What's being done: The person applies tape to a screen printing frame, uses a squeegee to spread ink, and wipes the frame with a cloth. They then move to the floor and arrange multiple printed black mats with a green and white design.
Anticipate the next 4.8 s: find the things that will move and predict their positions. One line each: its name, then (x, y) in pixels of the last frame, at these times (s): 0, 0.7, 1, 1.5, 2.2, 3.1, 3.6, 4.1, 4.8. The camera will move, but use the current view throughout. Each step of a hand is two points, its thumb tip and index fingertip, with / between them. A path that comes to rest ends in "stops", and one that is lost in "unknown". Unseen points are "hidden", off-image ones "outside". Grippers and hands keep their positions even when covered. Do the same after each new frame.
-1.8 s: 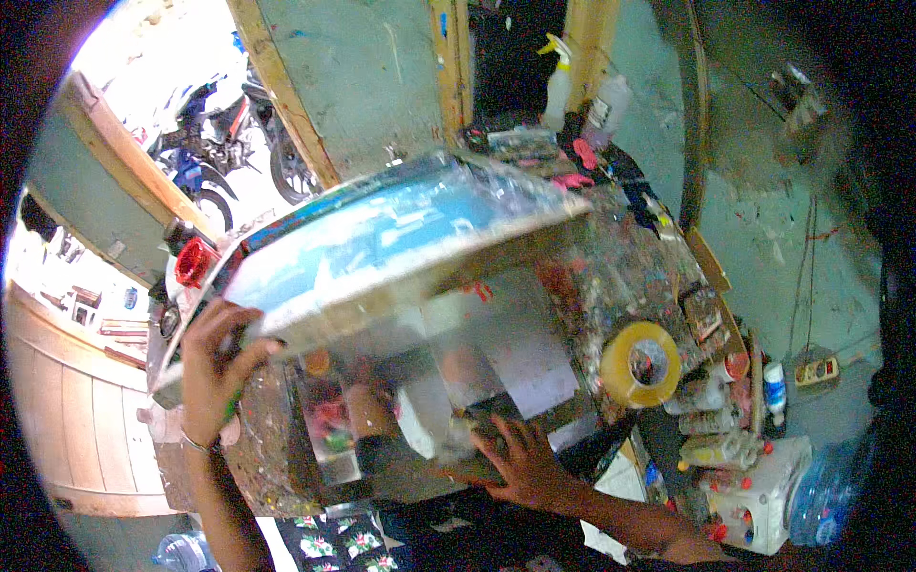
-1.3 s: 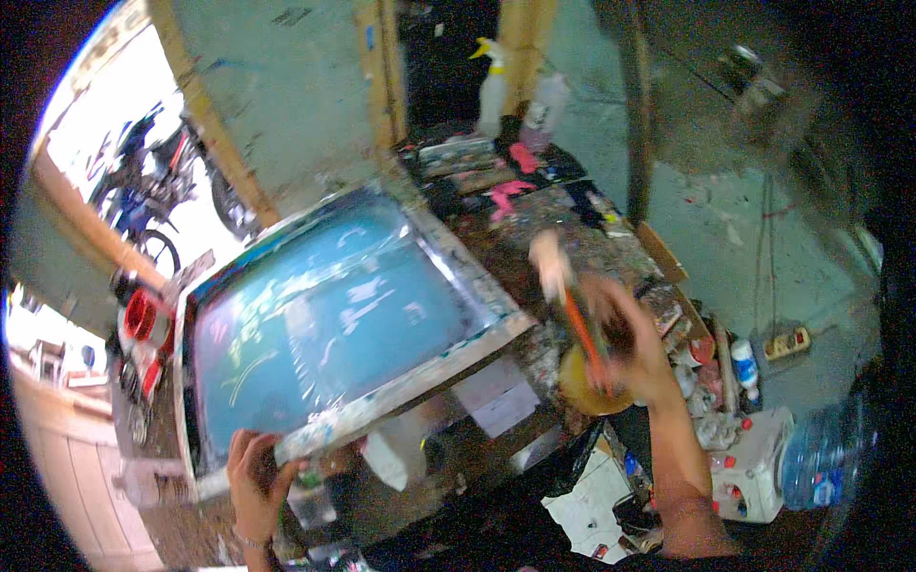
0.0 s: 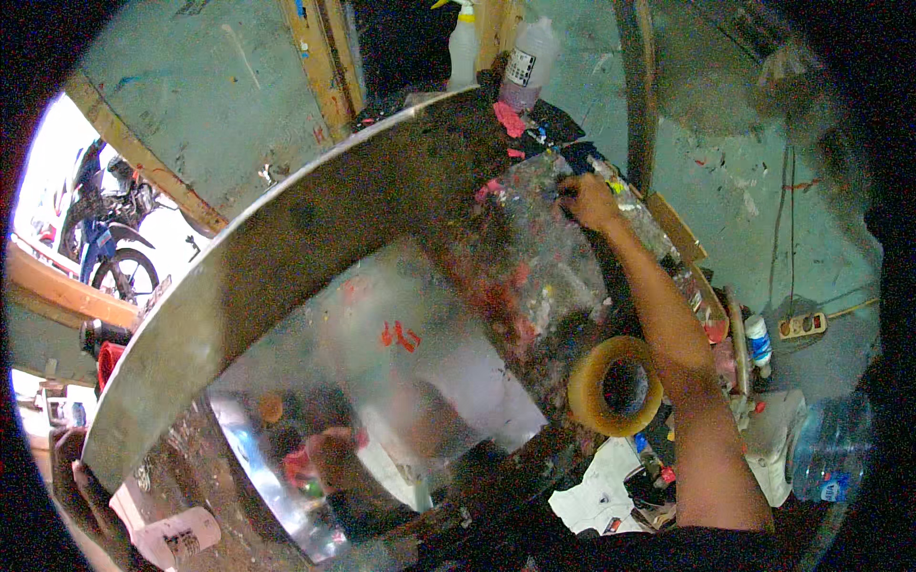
wooden screen printing frame with blue mesh: (286, 236) (287, 249) (287, 246) (276, 265) (262, 276) (290, 346) (295, 346) (300, 343) (302, 350)
clear plastic sheet: (479, 293) (479, 280) (481, 279) (478, 277) (486, 288) (518, 239) (517, 243) stops
left hand: (77, 459)/(78, 437) (108, 464)/(111, 451) (103, 460)/(106, 443) (123, 462)/(124, 451) (123, 451)/(120, 447) (323, 503)/(282, 489) (335, 502)/(293, 485) stops
right hand: (557, 195)/(562, 186) (574, 195)/(574, 191) (616, 265)/(617, 256) (622, 248)/(617, 253) (532, 328)/(520, 268) (545, 308)/(513, 278) (536, 305)/(503, 281) (510, 310)/(485, 276) (505, 307)/(482, 271)

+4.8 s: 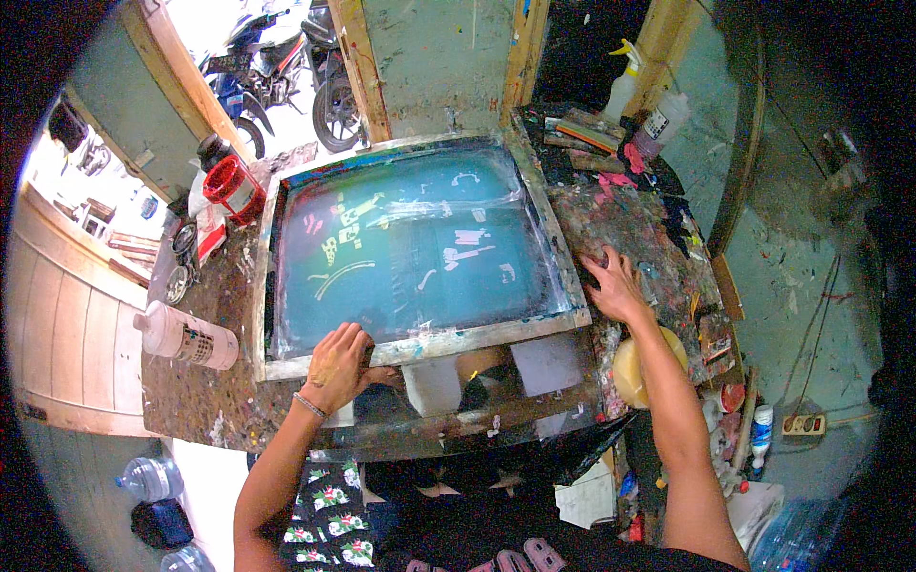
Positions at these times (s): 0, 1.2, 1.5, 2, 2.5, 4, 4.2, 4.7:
clear plastic sheet: (608, 250) (607, 249) (604, 257) (605, 257) (585, 248) (616, 263) stops
left hand: (393, 374)/(366, 347) (394, 373)/(367, 345) (390, 377)/(361, 346) (495, 288)/(493, 268) (613, 247)/(612, 214) (631, 264)/(626, 237) (631, 266)/(625, 236) (615, 258)/(611, 225)
right hand: (590, 291)/(583, 257) (587, 291)/(583, 257) (577, 285)/(582, 249) (657, 267)/(659, 255) (619, 214)/(619, 208) (650, 231)/(656, 235) (649, 232)/(654, 232) (633, 219)/(640, 208)

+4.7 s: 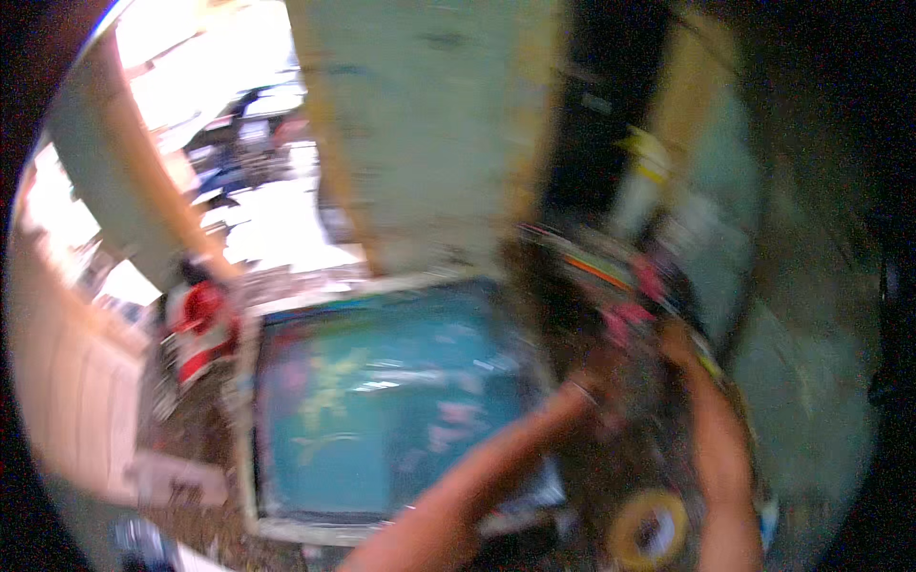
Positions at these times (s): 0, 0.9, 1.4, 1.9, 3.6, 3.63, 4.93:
clear plastic sheet: (623, 393) (605, 388) (620, 393) (620, 391) (535, 420) stops
left hand: (622, 391)/(620, 351) (632, 435)/(639, 400) (640, 455)/(652, 420) (641, 455)/(651, 422) (463, 523)/(465, 480) (433, 523)/(426, 478) (326, 521)/(308, 499)
right hand: (643, 340)/(651, 325) (653, 417)/(651, 411) (676, 418)/(676, 412) (660, 419)/(659, 412) (713, 457)/(730, 429) (706, 471)/(730, 435) (682, 364)/(687, 338)

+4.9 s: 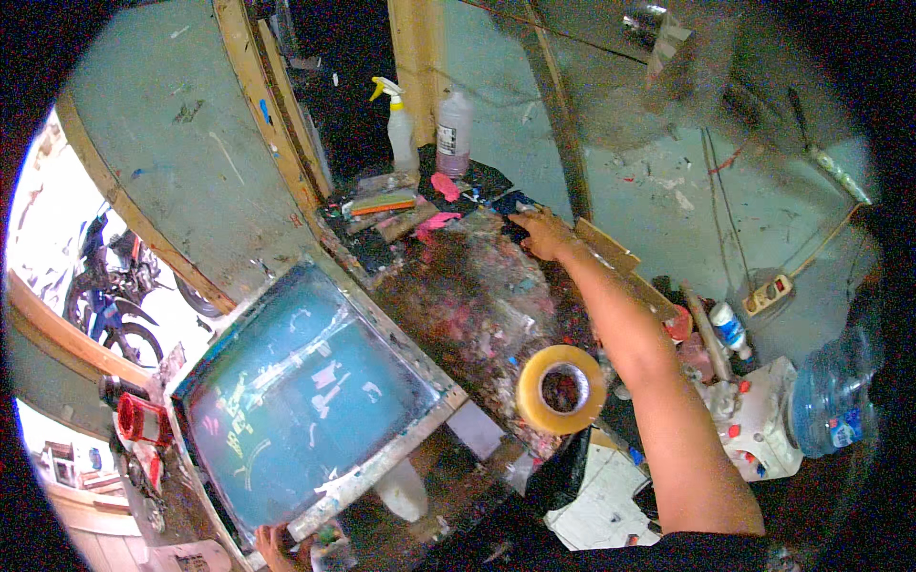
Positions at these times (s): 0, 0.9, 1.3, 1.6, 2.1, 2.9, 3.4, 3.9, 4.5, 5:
wooden screen printing frame with blue mesh: (303, 398) (215, 282) (186, 293) (177, 297) (189, 295) (194, 273) (196, 275) (176, 294) (166, 295) (174, 289)
white labelled solvent bottle: (189, 559) (189, 559) (189, 559) (189, 559) (189, 559) (301, 509) (264, 507) (178, 520) (133, 476) (140, 478)
dark navy rag: (514, 212) (432, 325) (341, 371) (261, 495) hidden hidden hidden (209, 489) (287, 409) (364, 336)
left hand: (307, 541)/(279, 528) (66, 376)/(72, 382) (76, 353)/(73, 337) (82, 371)/(76, 328) (90, 363)/(78, 325) (74, 344)/(67, 325) (77, 355)/(69, 337) (78, 355)/(66, 318) (80, 347)/(68, 339) (76, 347)/(62, 342)
right hand: (521, 240)/(511, 217) (408, 323)/(411, 322) (328, 372)/(318, 368) (257, 493)/(253, 500) (235, 570)/(218, 538) (302, 512)/(305, 500) (279, 534)/(273, 488) (215, 545)/(200, 493) (173, 504)/(157, 451) (355, 342)/(350, 320)

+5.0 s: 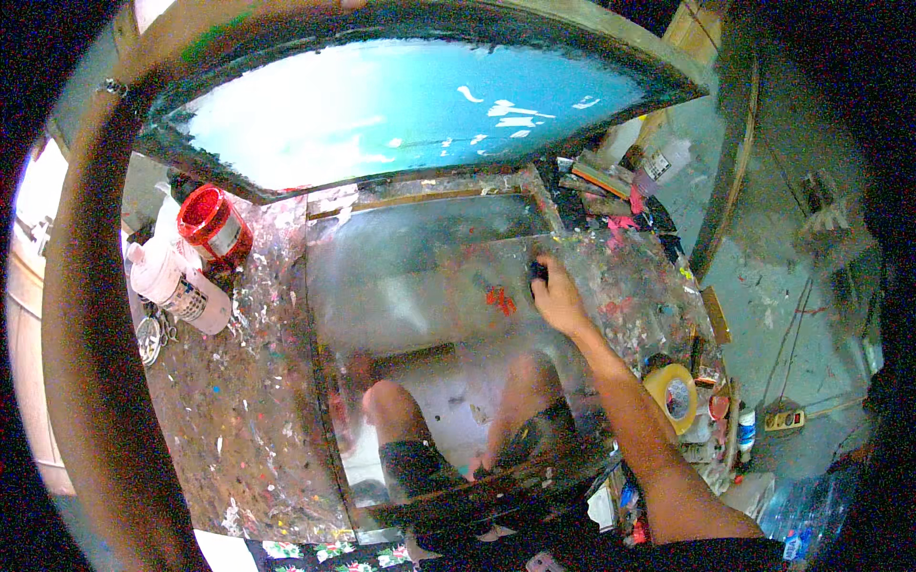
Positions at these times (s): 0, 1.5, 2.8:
wooden screen printing frame with blue mesh: (408, 107) (427, 119) (432, 121)
dark navy rag: (537, 275) (494, 296) (499, 294)
left hand: (375, 25)/(280, 20) (352, 28)/(280, 16) (332, 22)/(276, 10)
right hand: (534, 275)/(537, 254) (502, 323)/(493, 311) (504, 319)/(493, 318)

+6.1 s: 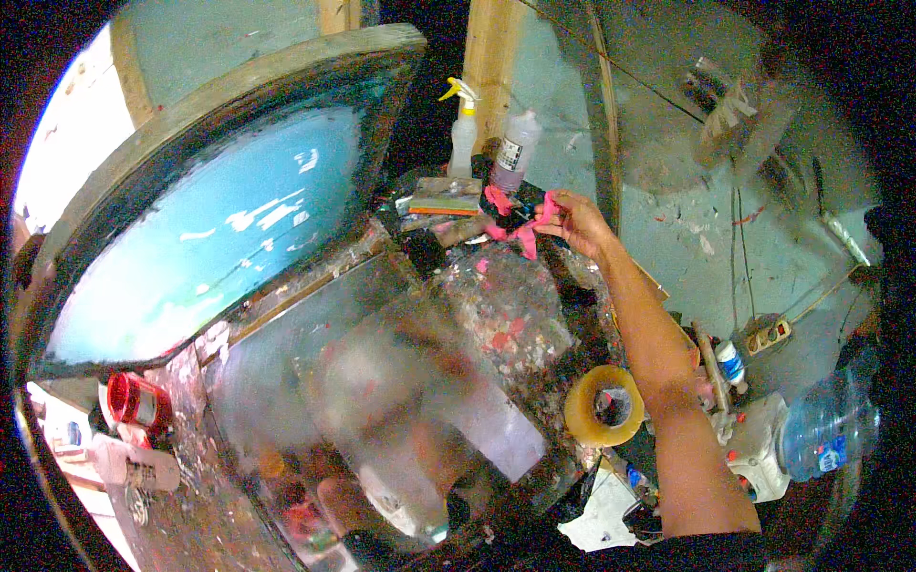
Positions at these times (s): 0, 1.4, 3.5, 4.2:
wooden screen printing frame with blue mesh: (218, 229) (187, 303) hidden (322, 420)
pink rag: (530, 226) (406, 327) (551, 232) (551, 232)
left hand: (51, 260)/(48, 243) (73, 290)/(53, 278) unknown
right hand: (554, 193)/(546, 195) (385, 412)/(368, 359) (571, 212)/(567, 195) (589, 425)/(593, 390)

